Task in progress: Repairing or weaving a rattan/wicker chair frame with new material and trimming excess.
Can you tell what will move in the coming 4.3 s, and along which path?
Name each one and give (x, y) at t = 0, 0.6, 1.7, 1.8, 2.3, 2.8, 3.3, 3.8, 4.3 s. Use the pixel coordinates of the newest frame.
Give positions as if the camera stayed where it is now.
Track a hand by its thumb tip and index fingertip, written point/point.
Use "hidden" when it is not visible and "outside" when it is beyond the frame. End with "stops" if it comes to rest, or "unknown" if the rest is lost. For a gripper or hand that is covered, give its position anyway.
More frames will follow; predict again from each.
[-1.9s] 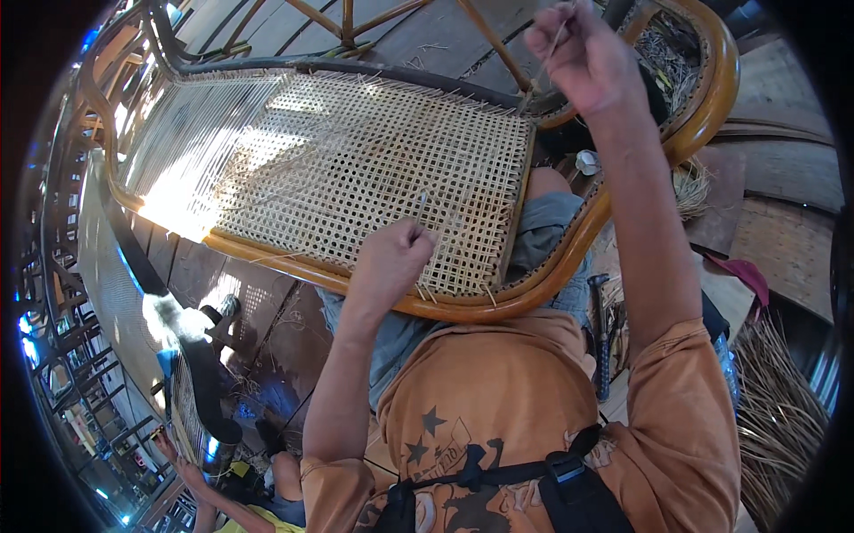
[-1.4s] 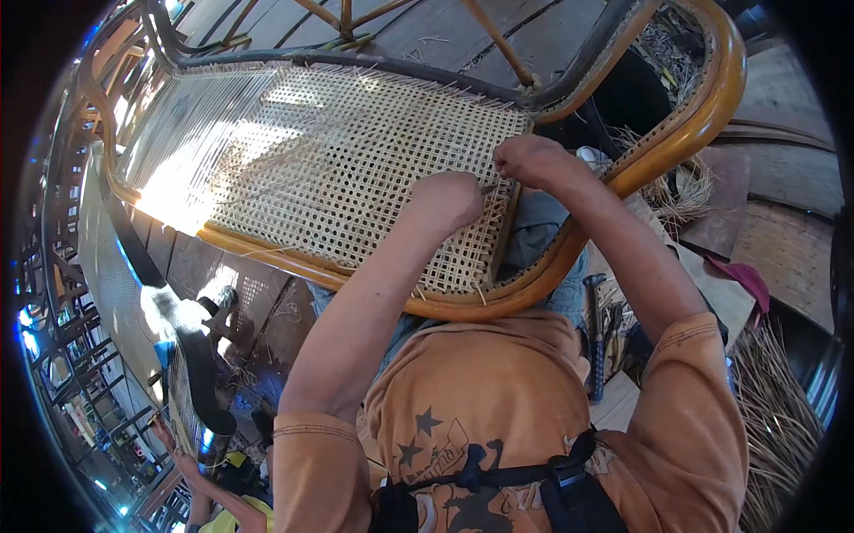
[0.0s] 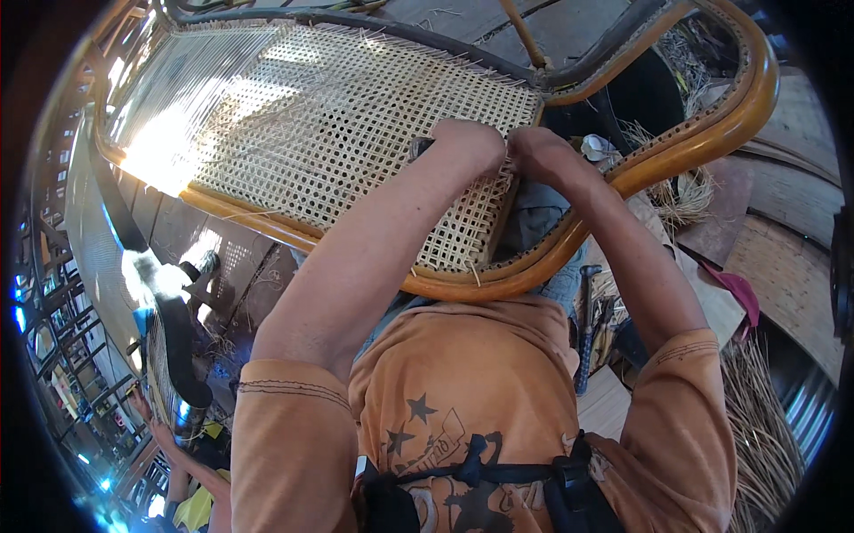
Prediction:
small knife with dark wrapped handle: (447, 144) (471, 147) (449, 132) (446, 134) (434, 149) (441, 142) (448, 135) (456, 125) hidden
left hand: (488, 166)/(471, 156) (480, 161)/(462, 155) (471, 169)/(471, 161) (467, 170)/(468, 167) (468, 178)/(468, 170) (464, 172)/(462, 173) (484, 167)/(488, 161) (479, 166)/(488, 160) (466, 165)/(470, 164)
right hand: (520, 153)/(516, 150) (504, 159)/(505, 152) (514, 169)/(512, 165) (518, 171)/(516, 168) (511, 174)/(509, 169) (506, 172)/(505, 168) (515, 158)/(516, 152) (503, 169)/(508, 159) (497, 169)/(501, 165)

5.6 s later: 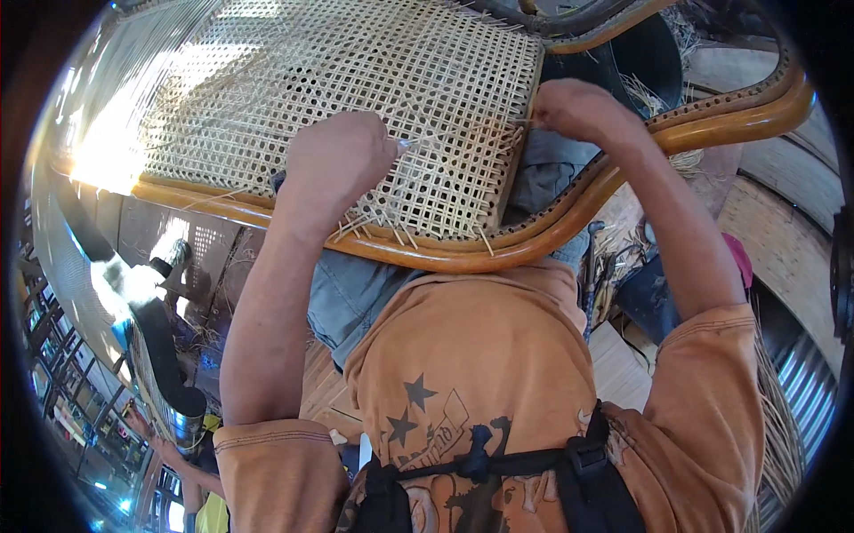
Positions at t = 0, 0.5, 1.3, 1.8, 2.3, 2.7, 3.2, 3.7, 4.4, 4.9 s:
small knife with dark wrapped handle: (354, 156) (340, 156) (400, 92) (401, 83) (427, 86) (408, 97) (373, 115) (450, 115) (405, 128) (405, 101)
thin rattan strand: (518, 124) (414, 132) (491, 112) (489, 122) (490, 119) (491, 117) (480, 125) (476, 125) (470, 126) hidden
left hand: (399, 143)/(364, 152) (382, 139)/(333, 162) (450, 119)/(445, 114) (444, 114)/(439, 106) (467, 121)/(468, 117) (458, 122)/(452, 116) (401, 118)/(378, 114) (455, 126)/(435, 125) (427, 127)/(400, 124) (451, 125)/(449, 124)
right hand: (545, 116)/(543, 111) (438, 130)/(436, 128) (500, 124)/(504, 126) (499, 124)/(507, 123) (499, 122)/(508, 120) (502, 125)/(503, 123) (495, 123)/(496, 116) (494, 123)/(494, 117) (476, 128)/(480, 128) (488, 135)/(496, 130)

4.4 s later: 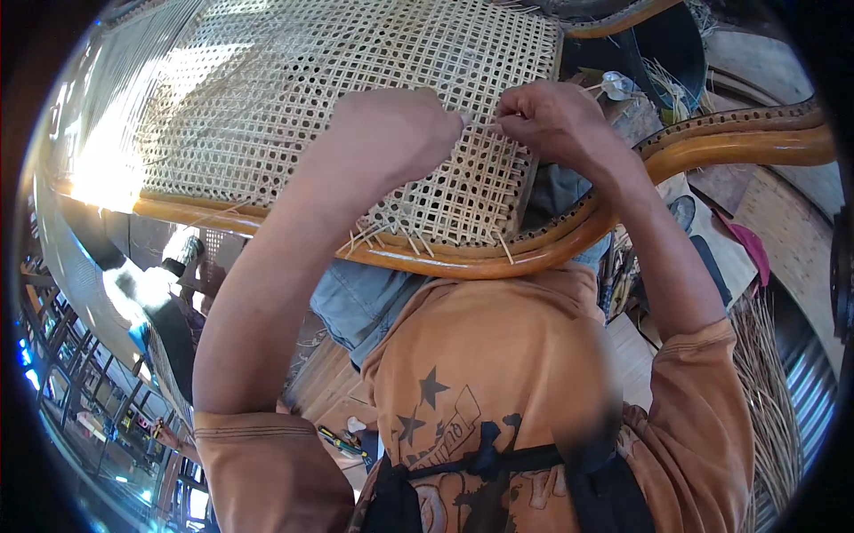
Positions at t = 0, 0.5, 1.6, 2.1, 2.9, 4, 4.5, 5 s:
rattan chair with woven cane panel: (352, 91) (352, 91) (352, 91) (352, 91) (352, 91) (359, 72) (389, 53) (409, 46)
small knife with dark wrapped handle: (420, 128) (419, 96) (332, 152) (390, 157) (336, 211) (183, 213) (521, 94) (475, 111)
thin rattan strand: (491, 123) hidden (502, 121) (551, 109) (541, 110) hidden hidden hidden
thin glue applicator stick: (594, 88) (594, 88) (594, 88) hidden hidden (625, 98) stops
left hand: (444, 127)/(415, 123) (470, 122)/(467, 120) (361, 155)/(318, 171) (417, 164)/(383, 169) (374, 207)/(354, 223) (203, 184)/(208, 201) (551, 103)/(532, 105) (529, 100)/(519, 107)
right hand: (498, 126)/(502, 124) (510, 131)/(518, 125) (508, 110)/(512, 105) (582, 91)/(581, 87) (553, 104)/(556, 102) (631, 110)/(635, 104) stops

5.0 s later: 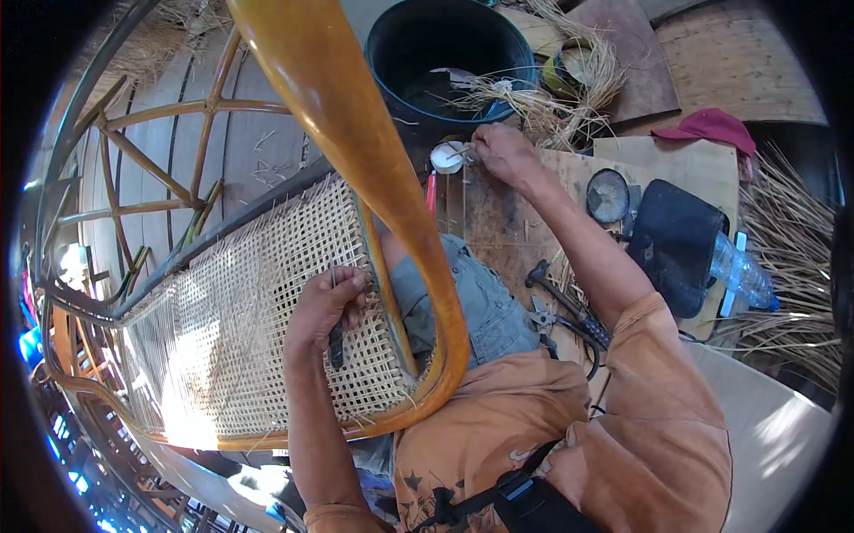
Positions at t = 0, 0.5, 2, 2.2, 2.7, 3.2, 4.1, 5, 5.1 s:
rattan chair with woven cane panel: (267, 326) (278, 320) (287, 324) stops
small knife with dark wrapped handle: (335, 320) (346, 304) (352, 297) (351, 292) (351, 291) (349, 293) (337, 300) (354, 274) (351, 279)
thin glue applicator stick: (462, 152) hidden (380, 244) (383, 243) (384, 246) (384, 246) (450, 177) (441, 172) (440, 172)
left hand: (363, 274)/(366, 281) (370, 269)/(372, 274) stops
right hand: (478, 144)/(477, 142) (501, 145)/(502, 136) (407, 227)/(405, 231) (408, 231)/(406, 230) (409, 230)/(406, 232) (407, 225)/(404, 232) (492, 176)/(487, 172) (513, 163)/(506, 156) (513, 163)/(508, 148)

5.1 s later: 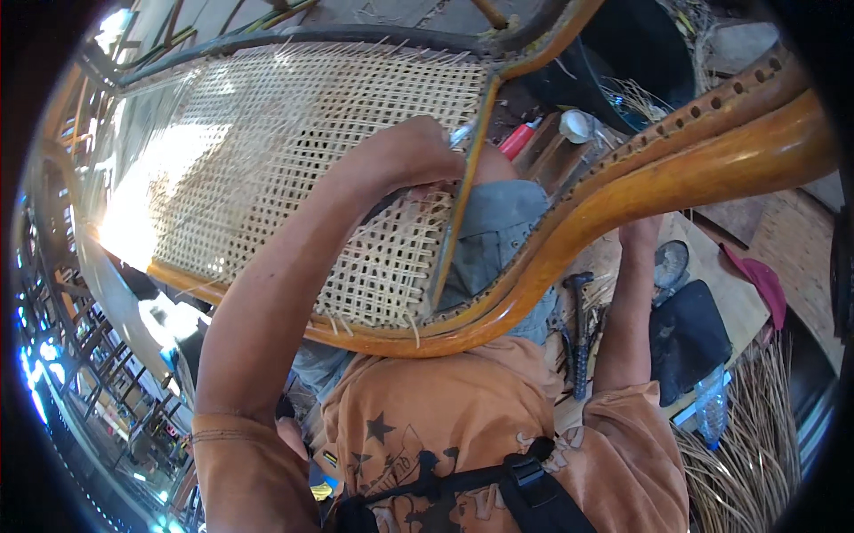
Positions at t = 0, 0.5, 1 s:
small knife with dark wrapped handle: (424, 165) (391, 162) (329, 258)
left hand: (458, 173)/(436, 179) (427, 158)/(400, 160) (358, 246)/(344, 239)
right hand: (631, 176)/(633, 161) (604, 129)/(605, 117) (472, 170)/(469, 163)

